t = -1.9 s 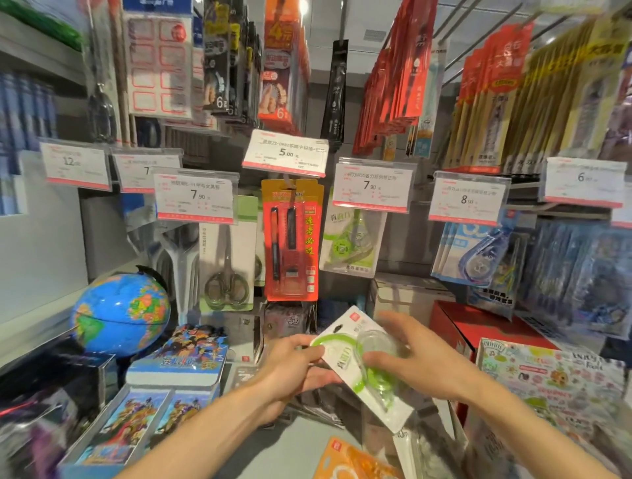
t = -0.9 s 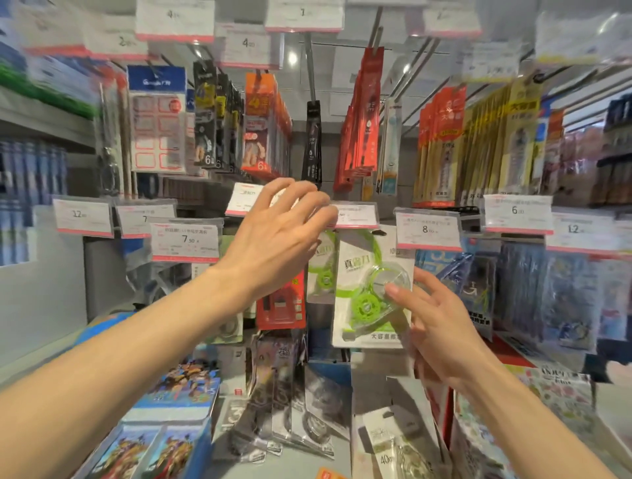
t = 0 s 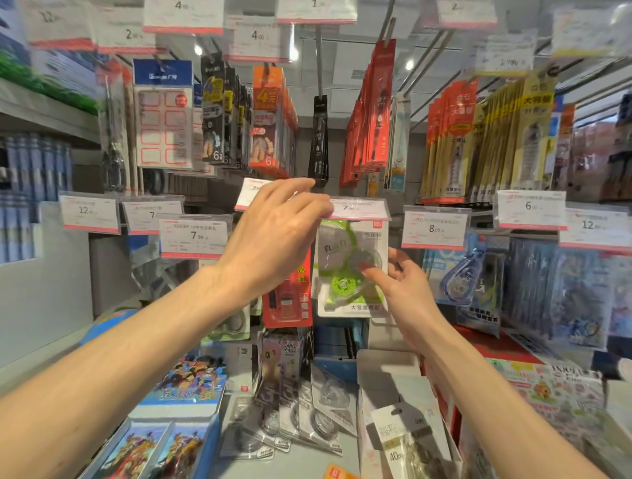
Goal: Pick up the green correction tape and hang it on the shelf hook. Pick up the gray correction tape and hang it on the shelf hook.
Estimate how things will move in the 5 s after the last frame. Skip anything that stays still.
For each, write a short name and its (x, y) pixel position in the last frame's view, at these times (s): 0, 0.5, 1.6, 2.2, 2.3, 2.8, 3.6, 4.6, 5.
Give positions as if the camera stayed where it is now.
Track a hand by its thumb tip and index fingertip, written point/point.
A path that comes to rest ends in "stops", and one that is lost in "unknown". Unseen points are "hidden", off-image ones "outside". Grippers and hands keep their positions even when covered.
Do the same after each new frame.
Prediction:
gray correction tape pack: (294, 411) (294, 411) (294, 411) (294, 406) (292, 403) (268, 393) (404, 376) (491, 295) (491, 288)
white 7.90 price tag: (357, 209) (349, 220) stops
white 8.00 price tag: (434, 228) (434, 228) (434, 228) (434, 228) (434, 228) (434, 228) (434, 228) (434, 228) (447, 214)
left hand: (312, 219)/(324, 206) (311, 296)/(314, 281) (302, 334)/(303, 322) (307, 421)/(301, 437) (304, 422)/(301, 431) (246, 405)/(242, 404) (378, 409)/(377, 396) (407, 270)/(409, 247) (419, 219)/(418, 212)
right hand: (362, 269)/(372, 252) (357, 273)/(363, 260) (363, 308)/(375, 291) (335, 397)/(310, 389) (340, 394)/(313, 386) (338, 390)/(312, 386) (402, 371)/(405, 329) (502, 303)/(507, 285) (511, 299)/(511, 273)

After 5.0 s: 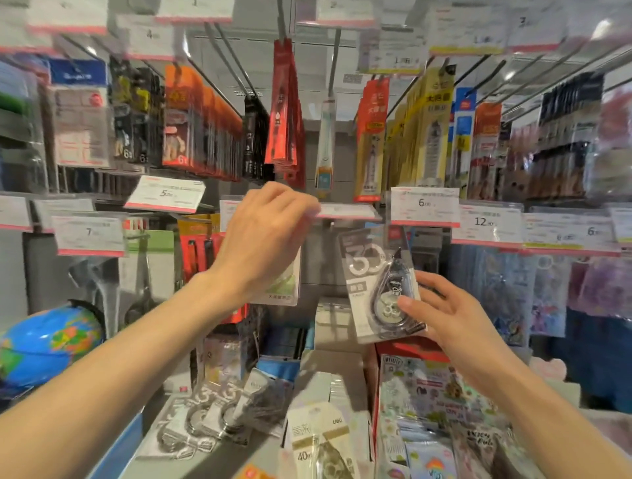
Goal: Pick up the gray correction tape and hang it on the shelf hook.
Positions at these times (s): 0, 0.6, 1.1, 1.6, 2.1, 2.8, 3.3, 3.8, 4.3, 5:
gray correction tape pack: (381, 284) (341, 268) (333, 273) (329, 274) (326, 271) (319, 267) stops
gray correction tape pack: (202, 415) (202, 415) (202, 415) (202, 415) (202, 415) (202, 415) (196, 418) (197, 409) (186, 380) (333, 345)
white 8.00 price tag: (346, 211) (344, 210) (337, 225) stops
left hand: (309, 215)/(313, 209) (305, 218)/(311, 205) (305, 292)/(303, 278) (303, 280)/(303, 257) (302, 288)/(302, 264) (184, 384)/(189, 372) (171, 419)/(182, 401) (174, 407)/(189, 387) (155, 393)/(165, 371) (312, 366)/(315, 358)
right hand: (399, 296)/(404, 270) (355, 272)/(365, 251) (341, 279)/(348, 263) (336, 288)/(347, 266) (336, 293)/(343, 271) (262, 370)/(265, 355) (202, 438)/(204, 401) (205, 425)/(207, 394) (199, 378)/(211, 361) (322, 379)/(337, 328)

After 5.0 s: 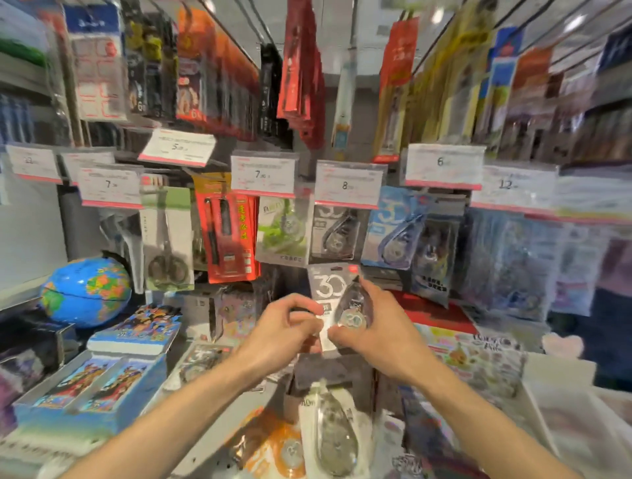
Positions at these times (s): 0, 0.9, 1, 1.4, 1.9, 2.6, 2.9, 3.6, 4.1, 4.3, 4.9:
gray correction tape pack: (340, 306) (378, 241) (367, 237) (347, 231) (345, 239) (342, 236) (329, 232) stops
gray correction tape pack: (199, 365) (199, 365) (199, 365) (199, 365) (199, 365) hidden hidden (204, 360) (204, 346) (221, 335) (286, 309)
white 8.00 price tag: (349, 185) (358, 169) (357, 166) (355, 172) (349, 185) stops
left hand: (317, 323)/(320, 316) (315, 173)/(321, 164) (314, 169)/(320, 158) (309, 175)/(316, 165) (307, 255)/(309, 241) (315, 257)/(326, 230) (298, 266)/(305, 244) (206, 373)/(198, 354) (207, 352)/(197, 332) (223, 343)/(212, 314) (267, 302)/(265, 283)
right hand: (325, 335)/(345, 290) (367, 270)/(405, 210) (358, 265)/(394, 206) (336, 254)/(376, 196) (348, 244)/(365, 205) (362, 253)/(361, 215) (350, 268)/(363, 241) (254, 355)/(243, 346) (241, 341)/(243, 343) (232, 326)/(238, 325) (293, 305)/(291, 282)

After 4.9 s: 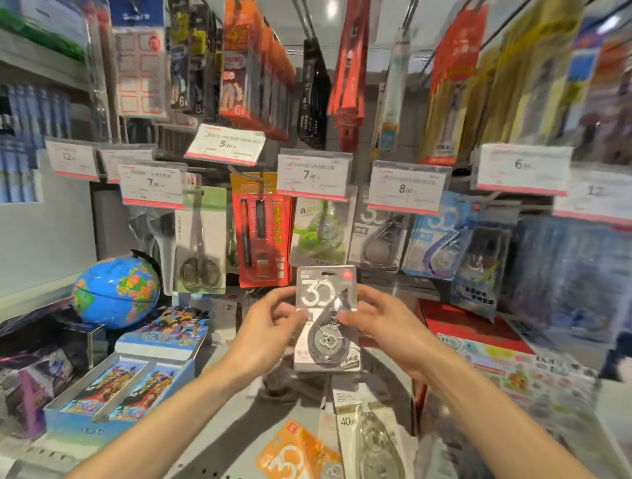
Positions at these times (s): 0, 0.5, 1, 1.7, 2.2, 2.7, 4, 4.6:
gray correction tape pack: (327, 319) (456, 274) (475, 265) (417, 236) (403, 249) (393, 246) (372, 238) (372, 238)
gray correction tape pack: (276, 387) (276, 387) (276, 387) (276, 387) (276, 387) (276, 387) (276, 376) (246, 362)
white 8.00 price tag: (407, 188) (407, 188) (411, 182) (413, 170) (406, 188) stops
left hand: (307, 311)/(303, 290) (380, 253)/(377, 230) (375, 194)/(379, 184) (370, 178)/(381, 162) (353, 226)/(358, 211) (362, 249)/(362, 212) (288, 392)/(273, 380) (254, 377)/(238, 356)
right hand: (337, 316)/(333, 290) (452, 276)/(457, 252) (475, 264)/(478, 224) (422, 229)/(433, 209) (410, 238)/(424, 223) (397, 250)/(418, 215) (312, 362)/(310, 362) (312, 373)/(298, 359)

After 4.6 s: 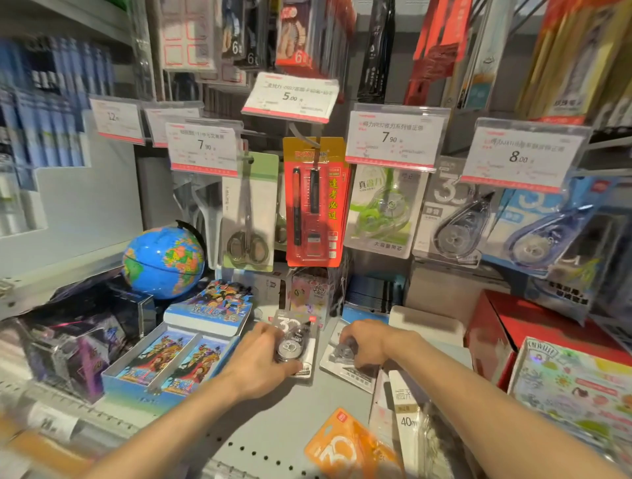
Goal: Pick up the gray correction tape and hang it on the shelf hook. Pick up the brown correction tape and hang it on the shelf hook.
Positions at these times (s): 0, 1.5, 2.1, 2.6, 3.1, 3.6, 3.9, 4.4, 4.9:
gray correction tape pack: (293, 344) (594, 264) (601, 241) (529, 219) (508, 230) (493, 230) (479, 228) (487, 220) (487, 220)
brown correction tape pack: (423, 430) (423, 430) (423, 430) (423, 430) (423, 430) (423, 430) (423, 430) (423, 430) (438, 455)
white 8.00 price tag: (523, 155) (523, 155) (546, 128) (539, 133) (523, 155) stops
left hand: (302, 360)/(284, 336) (469, 233)/(481, 186) (481, 138)/(496, 118) (482, 144)/(497, 121) (458, 205)/(481, 171) (442, 237)/(447, 198) (438, 237)/(445, 198) (416, 291)/(413, 256) (410, 442)/(396, 453)
right hand: (360, 360)/(343, 343) (590, 253)/(612, 211) (594, 238)/(607, 195) (535, 218)/(541, 183) (521, 224)/(529, 189) (502, 224)/(511, 185) (472, 246)/(486, 246) (489, 275)/(499, 239) (468, 428)/(478, 434)

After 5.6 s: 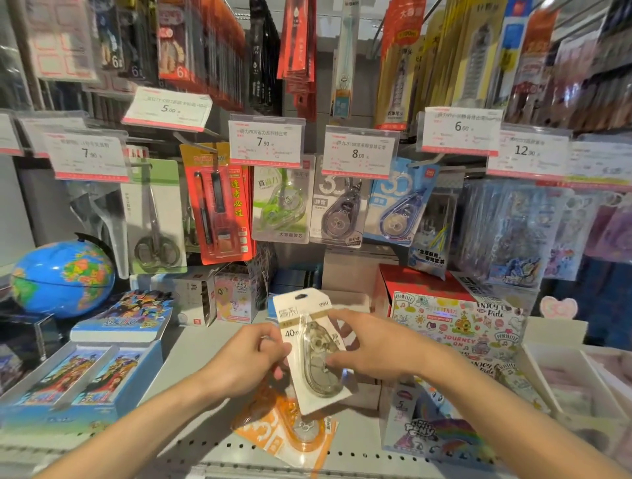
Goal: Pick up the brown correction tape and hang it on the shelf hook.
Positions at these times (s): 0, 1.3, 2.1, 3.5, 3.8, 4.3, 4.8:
brown correction tape pack: (312, 350) (356, 240) (237, 208) (260, 207) (267, 212) (270, 209) (272, 209)
white 7.90 price tag: (266, 141) (266, 141) (266, 141) (279, 145) stops
left hand: (290, 345)/(282, 357) (257, 186)/(256, 158) (210, 133)/(221, 131) (208, 147)/(225, 132) (202, 218)/(221, 207) (258, 229)/(258, 190) (253, 247)/(255, 213)
right hand: (324, 359)/(317, 318) (343, 283)/(367, 215) (260, 256)/(296, 192) (248, 229)/(288, 200) (287, 226)/(296, 190) (288, 229)/(290, 195) (284, 244)/(296, 223)

